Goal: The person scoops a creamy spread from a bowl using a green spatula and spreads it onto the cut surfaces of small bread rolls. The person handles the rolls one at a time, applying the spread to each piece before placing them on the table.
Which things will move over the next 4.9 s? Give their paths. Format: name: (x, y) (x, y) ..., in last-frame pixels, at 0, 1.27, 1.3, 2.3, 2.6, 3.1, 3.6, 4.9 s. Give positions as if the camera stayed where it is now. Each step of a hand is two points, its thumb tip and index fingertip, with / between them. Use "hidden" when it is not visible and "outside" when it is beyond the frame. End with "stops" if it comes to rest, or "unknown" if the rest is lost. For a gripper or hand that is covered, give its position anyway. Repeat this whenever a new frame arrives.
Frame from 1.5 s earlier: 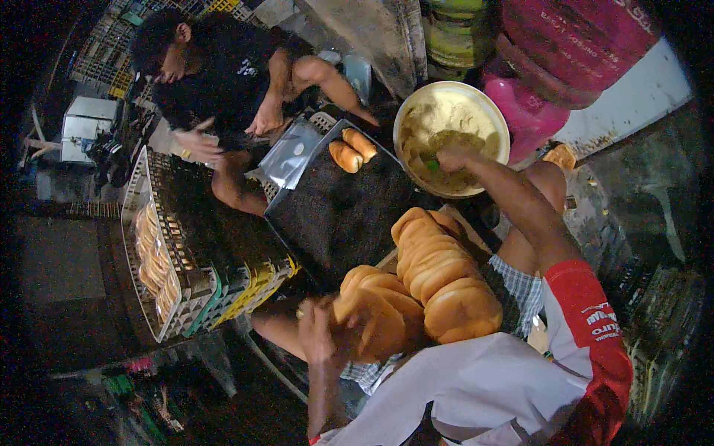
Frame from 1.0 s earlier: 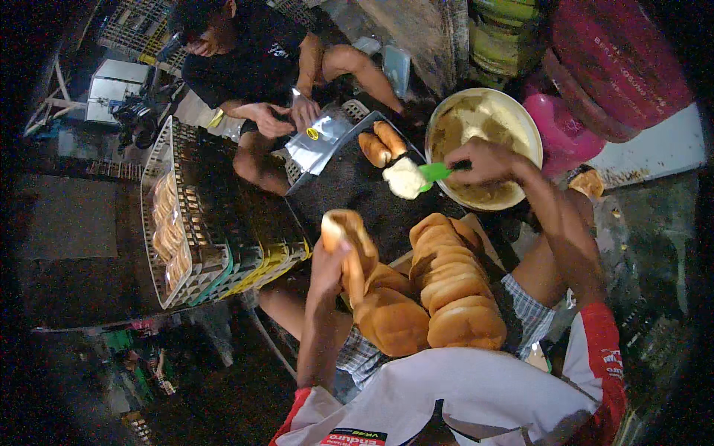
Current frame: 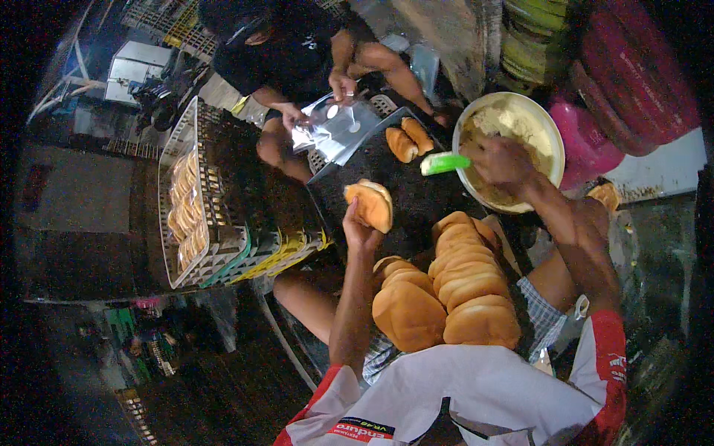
green spatula: (446, 163) (486, 185) (486, 182) (417, 207) (454, 162) (455, 151) hidden (420, 206)
golden bread roll: (370, 205) (302, 146) (302, 146) (302, 146) (302, 146) (302, 146) hidden hidden
golden bread roll: (408, 316) (414, 313) (412, 314) (378, 210) (366, 194) (370, 178) (386, 163) (386, 163)
golden bread roll: hidden hidden hidden (412, 318) (412, 318) (412, 318) (412, 319) (393, 214)
left hand: (360, 197)/(369, 190) (433, 341)/(413, 291) (430, 340)/(409, 290) (376, 204)/(384, 198) (363, 197)/(361, 189) (377, 181)/(366, 176) (404, 311)/(390, 296) (374, 203)/(394, 199)
right hand: (478, 166)/(466, 152) (504, 181)/(504, 179) (504, 178)/(504, 177) (448, 198)/(438, 189) (474, 169)/(464, 159) (483, 156)/(480, 148) (500, 175)/(500, 171) (444, 199)/(432, 191)

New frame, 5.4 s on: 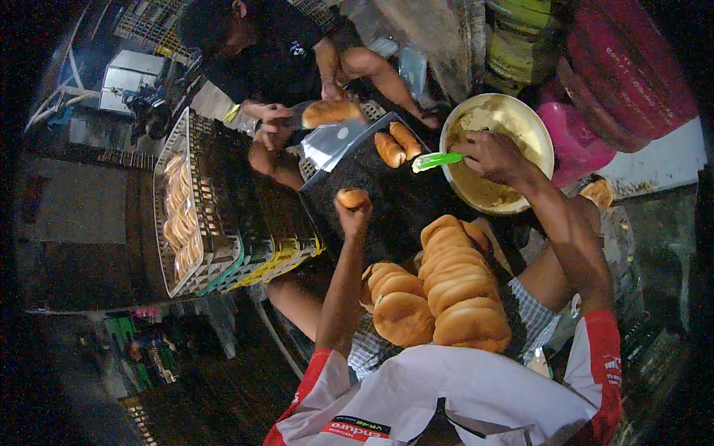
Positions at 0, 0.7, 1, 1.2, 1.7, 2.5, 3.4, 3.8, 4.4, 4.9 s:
green spatula: (437, 161) (489, 159) (486, 174) (484, 182) (429, 192) (426, 204) (495, 154) (473, 165) (429, 188) (412, 209)
golden bread roll: (353, 200) (377, 165) (377, 165) (377, 165) (377, 165) (377, 165) (377, 165) (377, 165) hidden hidden
golden bread roll: (403, 319) (403, 319) (403, 322) (385, 295) (365, 237) (366, 212) (379, 164) stops
golden bread roll: hidden hidden hidden hidden (404, 302) (404, 302) (404, 302) (397, 295) (376, 231) (384, 213)
left hand: (368, 203)/(360, 192) (404, 260)/(391, 243) (398, 317)/(382, 295) (399, 298)/(376, 259) (366, 228)/(379, 225) (363, 203)/(370, 195) (406, 245)/(394, 233) (398, 300)/(381, 262) (352, 214)/(379, 211) (365, 205)/(387, 200)
right hand: (465, 162)/(454, 153) (493, 160)/(490, 158) (486, 181)/(487, 180) (502, 179)/(502, 178) (454, 194)/(454, 193) (454, 193)/(443, 184) (504, 150)/(504, 155) (492, 179)/(495, 177) (459, 190)/(453, 185) (439, 203)/(425, 192)

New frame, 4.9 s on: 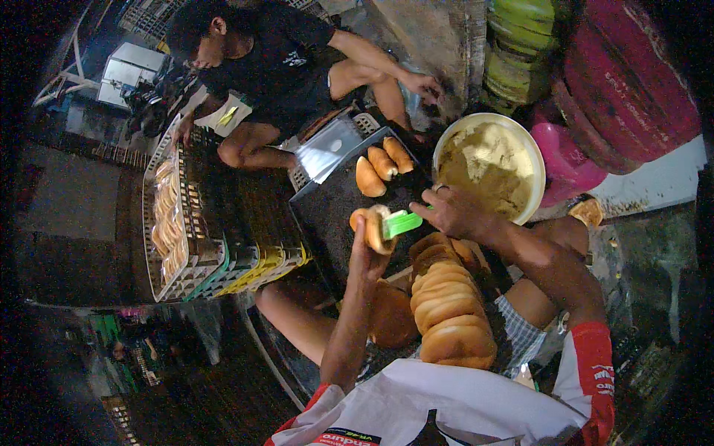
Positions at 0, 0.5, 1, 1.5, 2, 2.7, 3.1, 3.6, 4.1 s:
green spatula: (402, 224) (401, 196) (420, 179) (473, 175) (472, 191) (398, 230) (394, 246) (419, 194) (447, 169)
golden bread roll: (373, 227) (317, 231) (330, 202) (341, 198) stops
golden bread roll: (392, 316) (392, 316) (392, 316) (378, 308) (379, 310) (380, 245) (354, 238) (358, 237) (327, 196)
left hand: (354, 217)/(377, 213) (340, 221)/(334, 211) (364, 213)/(361, 204) (396, 324)/(381, 299) (389, 325)/(373, 285) (352, 215)/(378, 213) (352, 223)/(369, 217) (366, 239)/(366, 221) (320, 216)/(316, 209)
right hand: (430, 219)/(416, 208) (444, 193)/(434, 183) (464, 180)/(460, 174) (490, 185)/(489, 184) (486, 188)/(487, 192) (426, 223)/(413, 214) (425, 229)/(412, 223) (449, 192)/(437, 184) (460, 176)/(455, 169)

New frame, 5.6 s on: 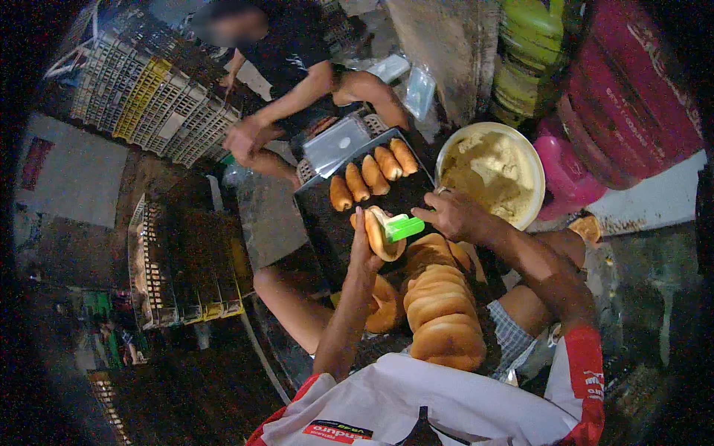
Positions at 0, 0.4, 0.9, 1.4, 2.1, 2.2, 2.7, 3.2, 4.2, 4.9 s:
green spatula: (404, 227) (433, 212) (443, 189) (459, 174) (474, 205) (478, 202) (411, 221) (408, 231) (450, 176) (445, 189)
golden bread roll: (380, 233) (371, 213) (379, 217) (324, 193) (329, 202) stops
golden bread roll: (380, 306) (380, 306) (380, 306) (380, 306) (382, 299) (381, 295) (400, 239) (366, 227) (307, 213) (314, 215)
golden bread roll: hidden hidden hidden hidden hidden hidden (382, 304) (382, 304) (382, 304) (373, 290)
left hand: (358, 209)/(383, 207) (371, 216)/(377, 209) (384, 224)/(384, 212) (328, 195)/(328, 195) (388, 303)/(374, 272) (383, 297)/(367, 268) (360, 210)/(396, 211) (370, 216)/(381, 211) (309, 210)/(317, 202) (391, 305)/(377, 282)
right hand: (434, 220)/(416, 209) (460, 208)/(445, 195) (472, 191)/(467, 180) (479, 181)/(474, 173) (488, 202)/(487, 202) (494, 201)/(492, 200) (434, 225)/(426, 214) (434, 226)/(423, 215) (470, 182)/(460, 168) (480, 196)/(484, 194)

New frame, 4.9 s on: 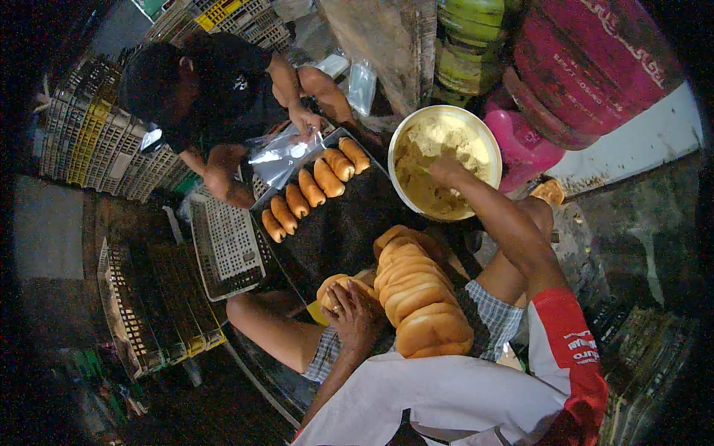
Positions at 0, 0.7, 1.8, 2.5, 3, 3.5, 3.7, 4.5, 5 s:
green spatula: (397, 180) (394, 195) (388, 180) (402, 165) (440, 188) (407, 192) (372, 221) (358, 231) (376, 193)
golden bread roll: (344, 295) (349, 248) (324, 237) (268, 226) (247, 261) stops
golden bread roll: hidden (344, 309) (344, 309) (344, 309) (345, 297) (318, 268) (349, 237) (323, 255) (305, 232)
left hand: (367, 305)/(347, 285) (312, 230)/(348, 225) (331, 238)/(327, 229) (305, 223)/(297, 216) (372, 291)/(357, 275) (328, 264)/(337, 251) (300, 229)/(341, 209) (312, 225)/(336, 223) (314, 227)/(315, 219)
right hand: (435, 179)/(439, 176) (416, 200)/(413, 194) (412, 183)/(407, 176) (443, 165)/(444, 162) (450, 187)/(450, 186) (428, 191)/(429, 192) (390, 219)/(403, 218) (384, 216)/(372, 212) (406, 191)/(395, 184)

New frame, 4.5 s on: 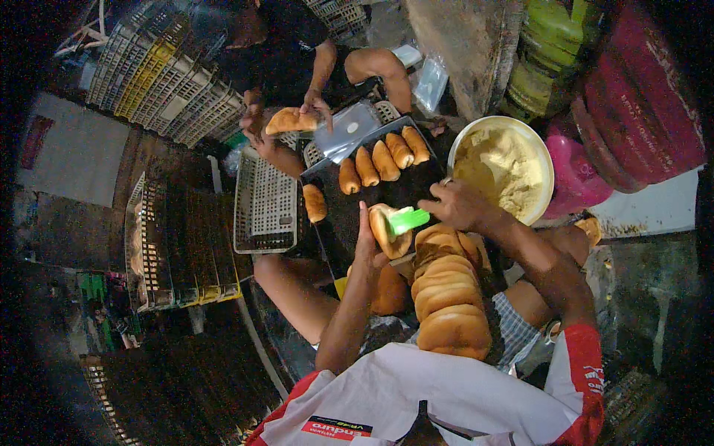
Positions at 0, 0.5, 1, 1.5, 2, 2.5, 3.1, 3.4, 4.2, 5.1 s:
green spatula: (408, 220) (433, 188) (445, 170) (497, 186) (497, 209) (424, 203) (414, 222) (441, 177) (483, 171) (468, 194)
golden bread roll: (389, 230) (363, 207) (354, 217) (348, 182) stops
golden bread roll: (387, 290) (387, 290) (387, 290) (387, 290) (382, 277) (410, 225) (370, 216) (365, 226) (331, 190) (331, 190)
golden bread roll: hidden hidden hidden hidden hidden (383, 284) (383, 284) (383, 284) (383, 284) (384, 242)
left hand: (365, 204)/(388, 207) (362, 206)/(364, 199) (347, 207)/(353, 199) (385, 253)/(368, 232) (384, 286)/(377, 256) (368, 203)/(403, 200) (372, 211)/(379, 206) (374, 224)/(371, 218) (365, 228)/(347, 220) (359, 220)/(384, 222)
right hand: (436, 211)/(426, 204) (462, 192)/(453, 183) (484, 175)/(473, 162) (511, 187)/(512, 182) (506, 202)/(505, 199) (446, 208)/(441, 201) (441, 214)/(429, 200) (477, 183)/(469, 170) (499, 174)/(498, 176) (488, 200)/(487, 193)

